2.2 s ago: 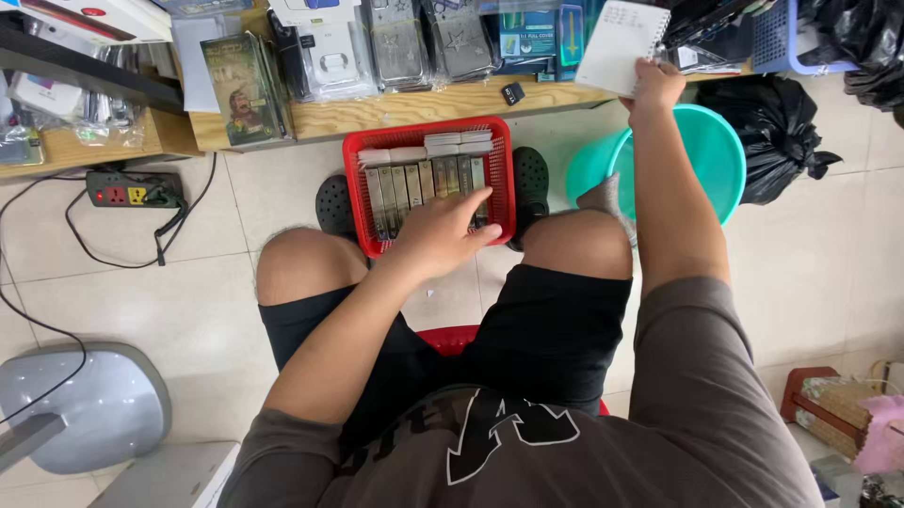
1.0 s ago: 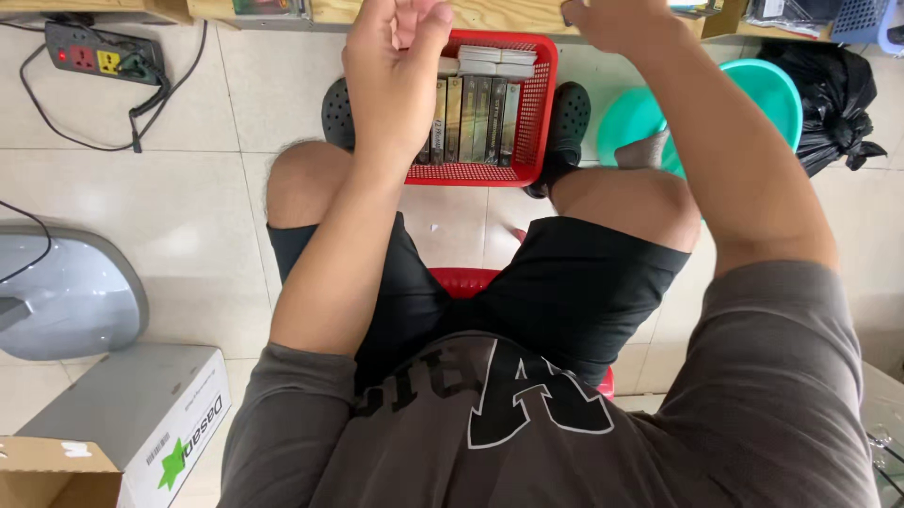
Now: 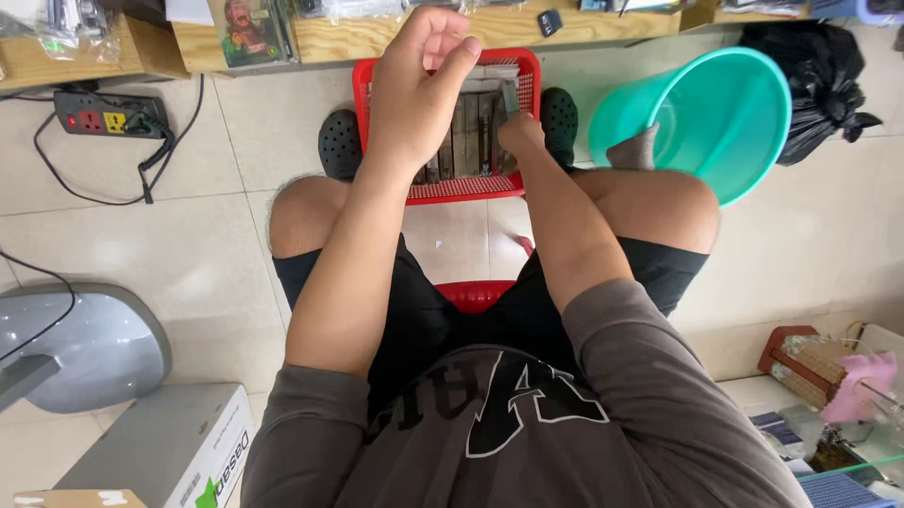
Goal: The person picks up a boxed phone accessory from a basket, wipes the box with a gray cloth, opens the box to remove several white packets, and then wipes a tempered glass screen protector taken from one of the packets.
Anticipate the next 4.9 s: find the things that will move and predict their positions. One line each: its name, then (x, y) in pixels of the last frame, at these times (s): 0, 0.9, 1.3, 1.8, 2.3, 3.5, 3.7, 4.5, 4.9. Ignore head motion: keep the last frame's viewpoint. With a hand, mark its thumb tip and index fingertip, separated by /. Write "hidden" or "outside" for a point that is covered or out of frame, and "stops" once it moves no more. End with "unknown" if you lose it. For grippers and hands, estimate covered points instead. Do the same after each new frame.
holographic KingKong Glass box: (510, 107) (518, 138) (530, 178) (458, 154) (481, 102) (467, 132) (497, 135) (646, 337) (572, 405)
gray cloth: (634, 150) (634, 150) (634, 150) (634, 150) (634, 150) (634, 150) (634, 150) (651, 150) (773, 198)
left hand: (472, 39)/(467, 28) (444, 146)/(508, 66) (413, 104)/(527, 73) (361, 65)/(456, 15) (439, 122)/(496, 59) (421, 136)/(472, 66) (418, 122)/(487, 49) (534, 320)/(574, 223) (512, 366)/(526, 269)
right hand: (511, 128)/(517, 127) (573, 111)/(576, 47) (578, 100)/(580, 14) (467, 205)/(474, 107) (493, 142)/(502, 101) (483, 170)/(490, 164) (615, 159)/(635, 142) (642, 168)/(638, 151) (803, 224)/(817, 200)

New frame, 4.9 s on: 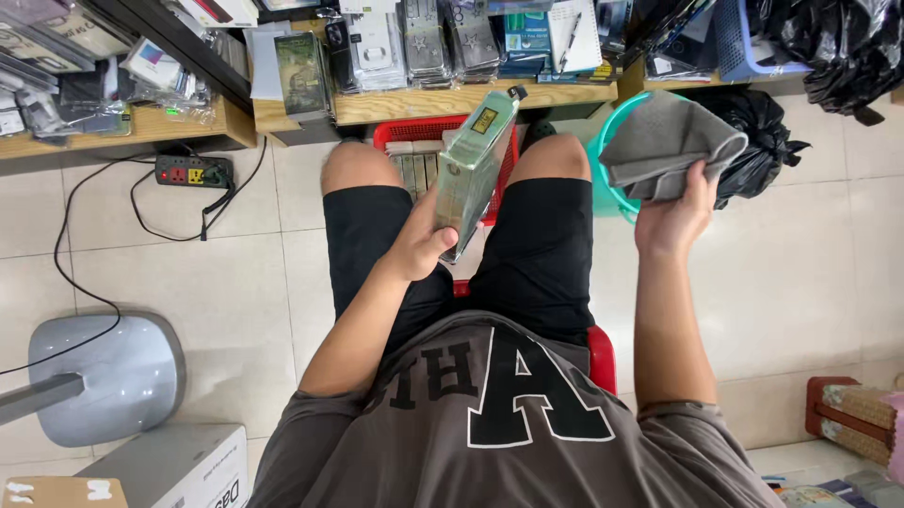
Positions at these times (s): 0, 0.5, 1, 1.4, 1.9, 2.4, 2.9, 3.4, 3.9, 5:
holographic KingKong Glass box: (473, 172) (429, 167) (422, 177) (407, 163) (430, 178) (396, 157) (373, 174) (441, 217) (419, 169) (403, 179)
gray cloth: (667, 144) (498, 158) (406, 200) (425, 235) (483, 188) (409, 201) (429, 272) (441, 151) (431, 228) (444, 229)
left hand: (460, 233)/(469, 167) (420, 197)/(409, 176) (398, 206)/(432, 175) (384, 210)/(421, 180) (435, 209)/(406, 153) (396, 228)/(386, 157) (369, 192)/(362, 148) (413, 201)/(448, 172) (369, 181)/(417, 164) (379, 199)/(363, 157)
right hand: (701, 165)/(707, 149) (531, 228)/(516, 158) (399, 245)/(414, 155) (413, 274)/(419, 218) (495, 213)/(498, 143) (414, 233)/(405, 196) (445, 278)/(429, 247) (429, 214)/(412, 138) (416, 279)/(401, 238) (443, 230)/(461, 174)

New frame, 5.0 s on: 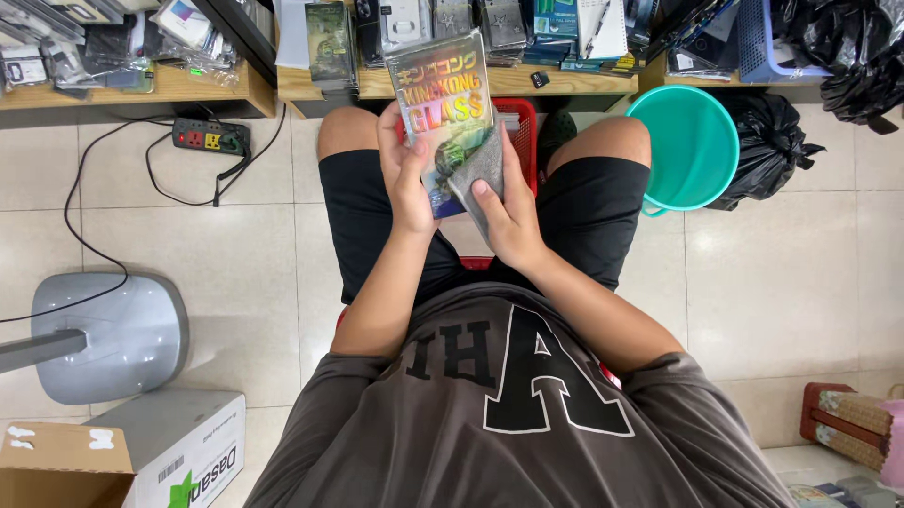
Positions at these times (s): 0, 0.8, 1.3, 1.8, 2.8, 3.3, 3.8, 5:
holographic KingKong Glass box: (445, 124) (415, 126) (474, 172) (464, 124) (503, 138) (492, 154) (495, 158) (403, 134)
gray cloth: (480, 179) (452, 211) (503, 106) (458, 168) (490, 195) (554, 152) (546, 126) (503, 162)
left hand: (421, 141)/(407, 101) (423, 124)/(402, 93) (430, 131)/(488, 123) (416, 135)/(475, 122) (474, 221)/(490, 151) (475, 209)/(483, 138) (475, 206)/(479, 133) (356, 121)/(393, 130)
right hand: (479, 181)/(502, 125) (464, 229)/(452, 207) (516, 167)/(504, 108) (427, 243)/(433, 166) (522, 263)/(493, 207) (559, 203)/(537, 132) (563, 122)/(531, 77) (528, 152)/(520, 140)

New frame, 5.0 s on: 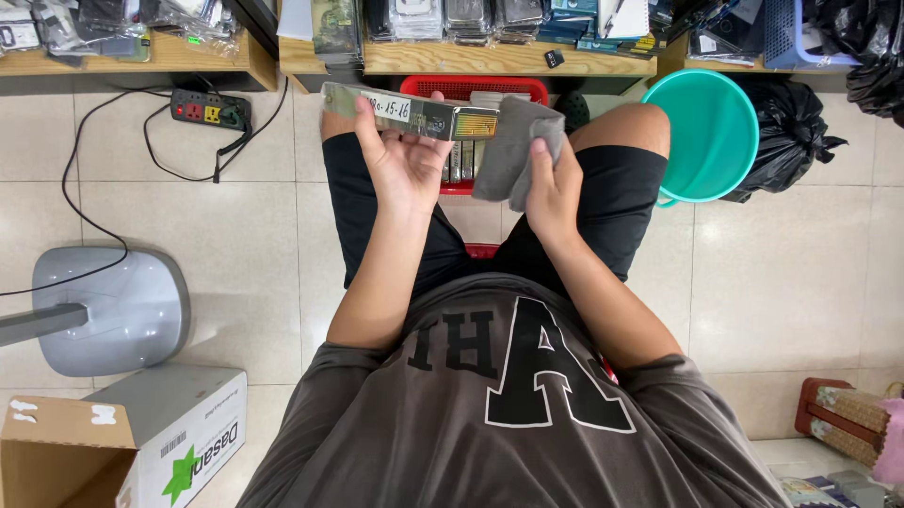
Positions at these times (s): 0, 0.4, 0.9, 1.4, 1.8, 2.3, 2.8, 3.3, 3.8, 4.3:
holographic KingKong Glass box: (410, 116) (403, 121) (407, 117) (420, 125) (458, 127) (459, 153) (428, 152) (453, 120) (460, 129) (479, 125)
gray cloth: (514, 150) (481, 140) (495, 176) (500, 160) (541, 144) (487, 146) (519, 210) (479, 150) (490, 216) (494, 240)
left hand: (361, 100)/(400, 111) (369, 113)/(406, 109) (381, 112)/(390, 98) (421, 130)/(355, 99) (504, 160)/(415, 79) (450, 165)/(464, 90) (370, 134)/(458, 96) (413, 122)/(479, 109) (433, 123)/(426, 77) (440, 138)/(453, 88)
right hand: (541, 140)/(533, 126) (456, 197)/(468, 137) (518, 155)/(502, 152) (537, 147)/(514, 126) (584, 131)/(555, 122) (496, 204)/(467, 193) (551, 209)/(533, 209) (449, 213)/(442, 158) (507, 188)/(494, 177) (529, 171)/(505, 169)

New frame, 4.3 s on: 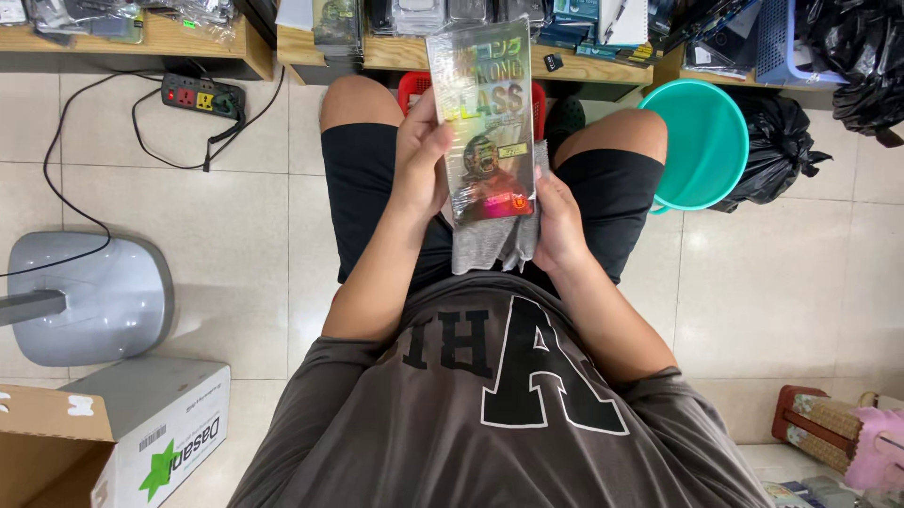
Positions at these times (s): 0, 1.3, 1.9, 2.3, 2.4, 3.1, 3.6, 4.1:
holographic KingKong Glass box: (484, 121) (480, 122) (462, 124) (470, 127) (473, 131) (171, 34) (198, 90) (498, 201)
gray cloth: (494, 237) (480, 184) (678, 207) (740, 175) (727, 154) (663, 185) stops
left hand: (447, 131)/(460, 82) (432, 106)/(490, 96) (417, 102)/(477, 76) (433, 106)/(481, 84) (437, 107)/(484, 86) (150, 7)/outside (196, 72)/(162, 45) (502, 254)/(493, 168)
right hand: (532, 170)/(507, 167) (459, 247)/(450, 199) (714, 220)/(702, 192) (731, 183)/(731, 168) (689, 169)/(700, 152) (660, 171)/(667, 175) (691, 132)/(693, 150) (558, 206)/(558, 179)

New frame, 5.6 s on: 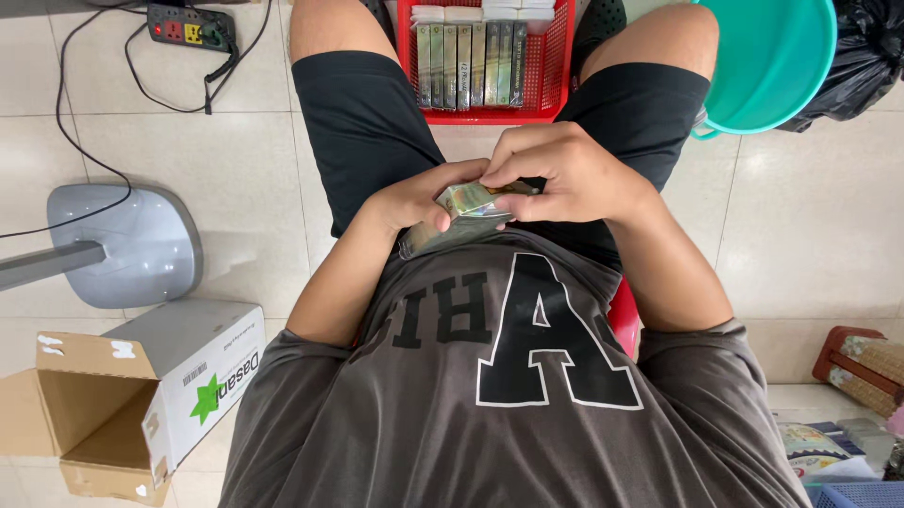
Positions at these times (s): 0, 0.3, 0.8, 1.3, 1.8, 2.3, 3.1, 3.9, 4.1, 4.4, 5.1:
holographic KingKong Glass box: (459, 219) (455, 216) (460, 216) (467, 215) (480, 215) (487, 235) (481, 233) (470, 190) (468, 186) (470, 180) (486, 77)
left hand: (451, 240)/(504, 192) (448, 235)/(501, 190) (453, 237)/(507, 194) (448, 220)/(505, 182) (468, 226)/(495, 189) (452, 255)/(478, 233) (456, 241)/(453, 234) (463, 209)/(443, 175) (461, 210)/(440, 174) (465, 228)/(429, 162) (488, 113)/outside
right hand: (494, 201)/(492, 195) (490, 198)/(487, 188) (494, 187)/(488, 185) (490, 209)/(486, 177) (520, 152)/(514, 185) (502, 171)/(504, 159) (506, 244)/(519, 226) (495, 184)/(497, 169) (485, 185)/(495, 150) (482, 186)/(484, 150) (541, 101)/(511, 82)

